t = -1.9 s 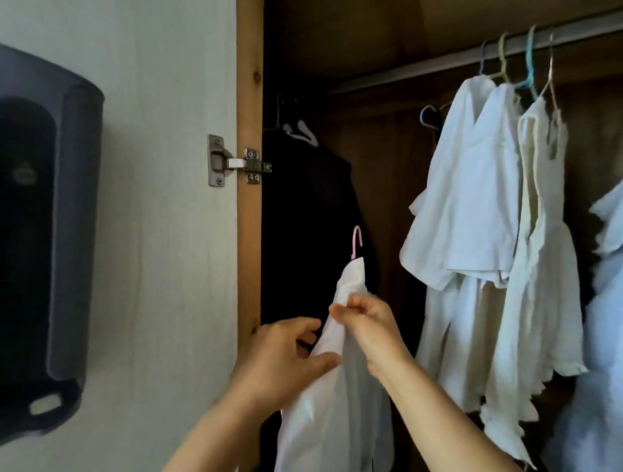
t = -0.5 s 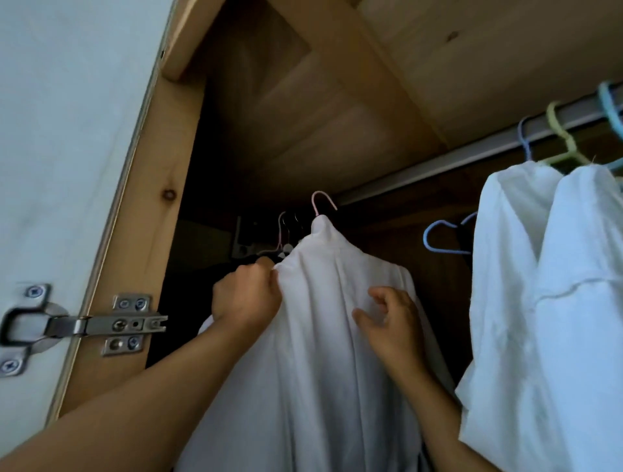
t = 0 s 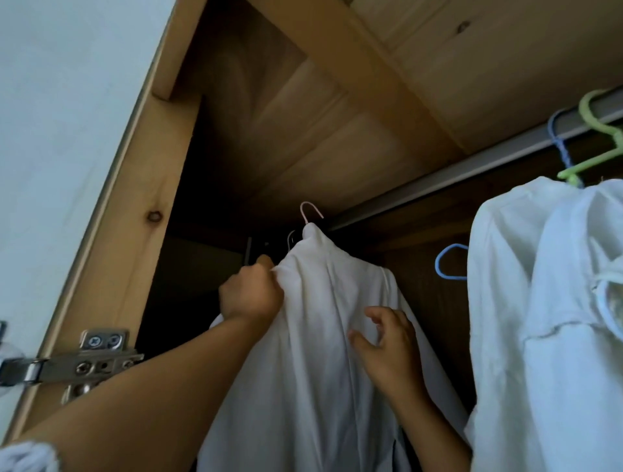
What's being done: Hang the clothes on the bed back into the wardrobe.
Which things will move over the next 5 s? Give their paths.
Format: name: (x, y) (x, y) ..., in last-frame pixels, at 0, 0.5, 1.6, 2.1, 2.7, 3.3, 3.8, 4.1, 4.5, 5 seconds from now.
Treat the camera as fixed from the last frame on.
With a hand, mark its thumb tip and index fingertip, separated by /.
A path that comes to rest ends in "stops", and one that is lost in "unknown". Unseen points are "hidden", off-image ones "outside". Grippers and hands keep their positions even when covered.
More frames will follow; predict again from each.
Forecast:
white jacket with black trim: (311, 365) (321, 375) (318, 406) (310, 428) stops
left hand: (267, 268)/(266, 265) (275, 284)/(279, 284) (295, 342)/(282, 284) outside unknown
right hand: (348, 331)/(360, 312) (352, 346)/(364, 324) (348, 376)/(359, 354) outside unknown

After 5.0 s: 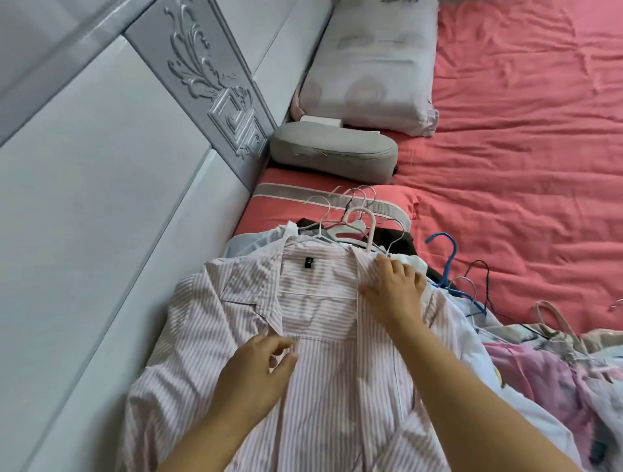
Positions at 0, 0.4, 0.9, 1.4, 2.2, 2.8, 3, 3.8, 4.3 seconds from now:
pink striped shirt: (311, 380) (309, 378) outside hidden hidden hidden hidden hidden hidden
left hand: (296, 352)/(299, 348) (288, 345)/(285, 329) (166, 396)/(193, 274) unknown
right hand: (365, 283)/(379, 257) (380, 291)/(380, 290) outside unknown

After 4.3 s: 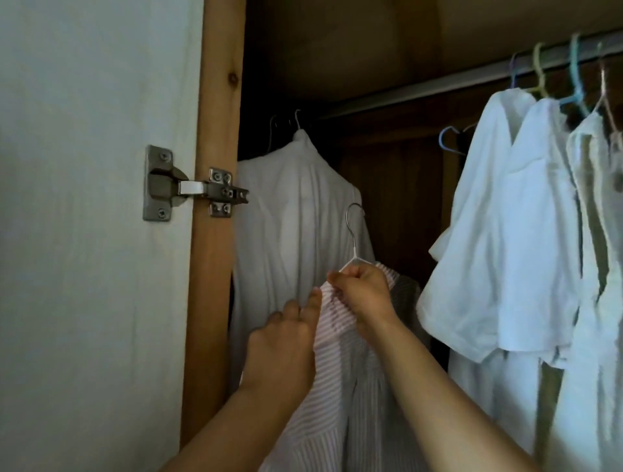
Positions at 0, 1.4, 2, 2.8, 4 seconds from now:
pink striped shirt: (341, 399) (324, 224) (316, 236) (332, 277) hidden
left hand: (318, 327)/(323, 270) (301, 170)/(294, 125) (287, 185)/(288, 145) (310, 351)/(291, 319) unknown
right hand: (325, 273)/(335, 284) (345, 172)/(356, 166) (366, 202)/(369, 202) (321, 293)/(322, 290) unknown

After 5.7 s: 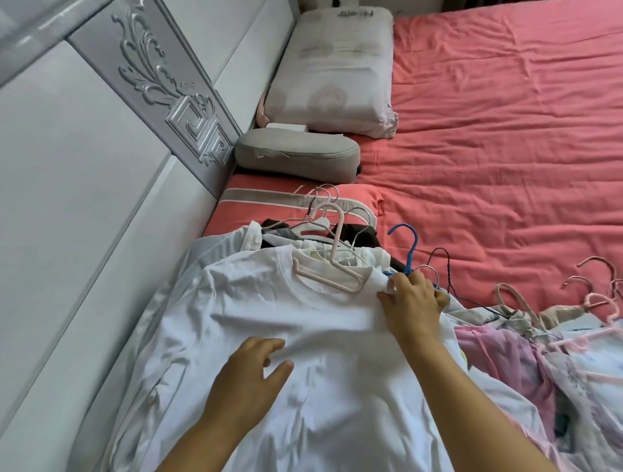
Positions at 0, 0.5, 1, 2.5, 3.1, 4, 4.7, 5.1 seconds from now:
white top on pink plastic hanger: (316, 375) (324, 415) outside hidden hidden hidden hidden hidden
left hand: (290, 354)/(287, 334) (306, 332)/(274, 265) unknown
right hand: (385, 301)/(392, 291) (415, 388)/(437, 381) unknown

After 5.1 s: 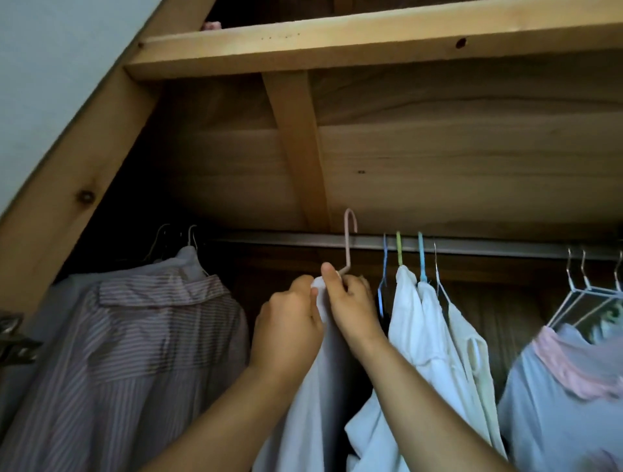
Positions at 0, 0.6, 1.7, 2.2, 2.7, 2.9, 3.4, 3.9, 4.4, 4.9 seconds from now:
white top on pink plastic hanger: (311, 399) (333, 447) hidden hidden hidden hidden hidden hidden hidden hidden
left hand: (317, 282)/(318, 277) (353, 315)/(339, 278) unknown
right hand: (325, 263)/(327, 276) (363, 312)/(368, 300) unknown

